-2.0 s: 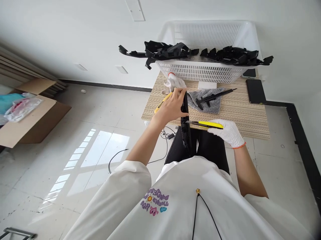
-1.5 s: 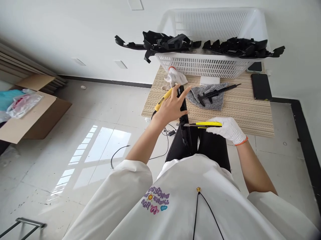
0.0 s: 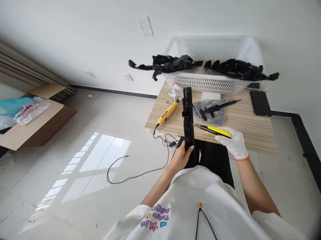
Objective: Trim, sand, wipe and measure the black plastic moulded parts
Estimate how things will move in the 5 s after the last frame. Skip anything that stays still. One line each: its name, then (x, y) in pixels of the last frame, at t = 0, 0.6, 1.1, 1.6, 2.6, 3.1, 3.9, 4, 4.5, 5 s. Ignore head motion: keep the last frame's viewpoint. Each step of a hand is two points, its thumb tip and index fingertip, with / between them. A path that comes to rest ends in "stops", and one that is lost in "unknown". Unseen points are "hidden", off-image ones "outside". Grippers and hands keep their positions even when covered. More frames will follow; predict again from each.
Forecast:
long black plastic moulded part: (189, 124) (192, 130) (192, 124) (196, 124) (188, 121) (187, 123) stops
yellow utility knife: (216, 131) (215, 127) (215, 124) (214, 125) (213, 127) (214, 128) (212, 129) (212, 129) (209, 136) (211, 134)
left hand: (193, 146)/(192, 144) (195, 126)/(194, 132) (197, 122)/(195, 128) (200, 120)/(197, 124) (188, 123)/(183, 118) (180, 130)/(189, 126) (188, 130)/(188, 114) (188, 127)/(188, 113) (191, 117)/(186, 112) (184, 113)/(184, 115)
right hand: (215, 136)/(214, 129) (215, 132)/(214, 127) (215, 132)/(214, 128) (215, 132)/(214, 128) (214, 131)/(214, 126) (214, 131)/(213, 126) (213, 134)/(211, 126) (213, 134)/(211, 126) (211, 140)/(209, 133) (212, 140)/(210, 132)

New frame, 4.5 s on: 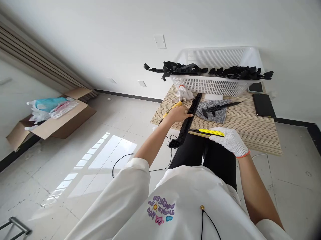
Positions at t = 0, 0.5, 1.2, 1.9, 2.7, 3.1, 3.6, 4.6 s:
yellow utility knife: (209, 132) (210, 129) (212, 128) (212, 128) (212, 127) (212, 127) (211, 130) (217, 135)
left hand: (193, 115)/(189, 111) (186, 110)/(186, 113) (185, 135)/(184, 121) (186, 129)/(185, 117) (186, 125)/(183, 116) (188, 132)/(184, 118) (189, 124)/(190, 120) (196, 137)/(197, 117)
right hand: (210, 136)/(208, 129) (211, 135)/(210, 128) (212, 133)/(212, 128) (212, 132)/(212, 128) (212, 132)/(212, 130) (213, 132)/(212, 130) (211, 134)/(210, 129) (218, 138)/(217, 137)

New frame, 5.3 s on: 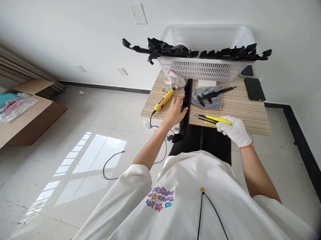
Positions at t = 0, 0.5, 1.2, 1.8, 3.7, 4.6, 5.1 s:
yellow utility knife: (216, 120) (219, 120) (208, 125) (209, 135) (221, 134) (221, 124) (221, 115)
left hand: (187, 108)/(185, 96) (175, 128)/(172, 129) (187, 141)/(180, 132) (184, 141)/(181, 132) (196, 132)/(194, 128) (195, 128)/(190, 127) (185, 121)/(188, 120)
right hand: (215, 126)/(213, 124) (217, 127)/(214, 123) (208, 130)/(208, 126) (210, 139)/(207, 133) (221, 141)/(219, 133) (221, 130)/(221, 123) (221, 121)/(221, 115)

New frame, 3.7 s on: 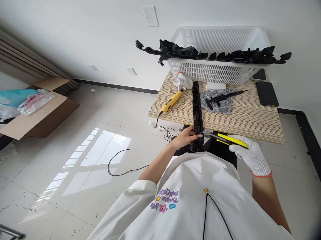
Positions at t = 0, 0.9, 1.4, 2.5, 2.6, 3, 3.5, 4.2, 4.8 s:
yellow utility knife: (229, 139) (230, 130) (230, 120) (225, 129) (225, 125) (225, 119) (221, 113) (221, 111) (219, 102)
left hand: (203, 136)/(201, 132) (202, 132)/(196, 130) (192, 124)/(195, 123) (196, 110)/(201, 111) (195, 108)/(200, 108) (195, 104)/(198, 103) (194, 99)/(197, 101) (195, 95)/(199, 98) (202, 83)/(198, 89)
right hand: (229, 147)/(226, 139) (230, 135)/(229, 128) (230, 127)/(230, 120) (228, 133)/(225, 126) (227, 132)/(224, 124) (226, 125)/(224, 119) (221, 118)/(221, 113) (222, 115)/(221, 112) (219, 106)/(219, 106)

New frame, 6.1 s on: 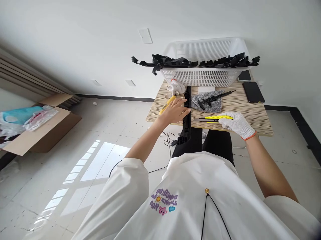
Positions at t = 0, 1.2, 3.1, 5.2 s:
yellow utility knife: (216, 118) hidden (233, 106) (233, 106)
white sanding block: (207, 89) (207, 89) (213, 130) (183, 136)
left hand: (189, 111)/(190, 111) (166, 121)/(168, 129) (182, 144)/(180, 137) (185, 145)/(184, 138)
right hand: (218, 121)/(217, 120) (218, 95)/(226, 88) (206, 137)/(203, 127) (177, 130)/(183, 133)

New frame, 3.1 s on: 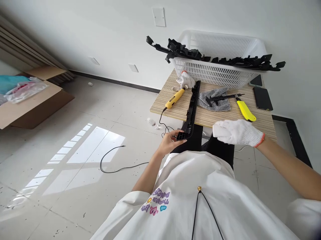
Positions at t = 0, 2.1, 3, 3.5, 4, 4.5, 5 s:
white sanding block: (221, 131) (192, 133) (214, 116) (205, 123) (204, 116) (205, 110) (207, 108)
left hand: (186, 140)/(184, 133) (189, 142)/(188, 135) (188, 142)/(182, 125) (184, 141)/(184, 132) stops
right hand: (213, 138)/(210, 126) (186, 126)/(191, 130) (209, 121)/(214, 109) (205, 131)/(205, 114) (206, 124)/(204, 113) (206, 121)/(208, 114) (208, 119)/(210, 114)

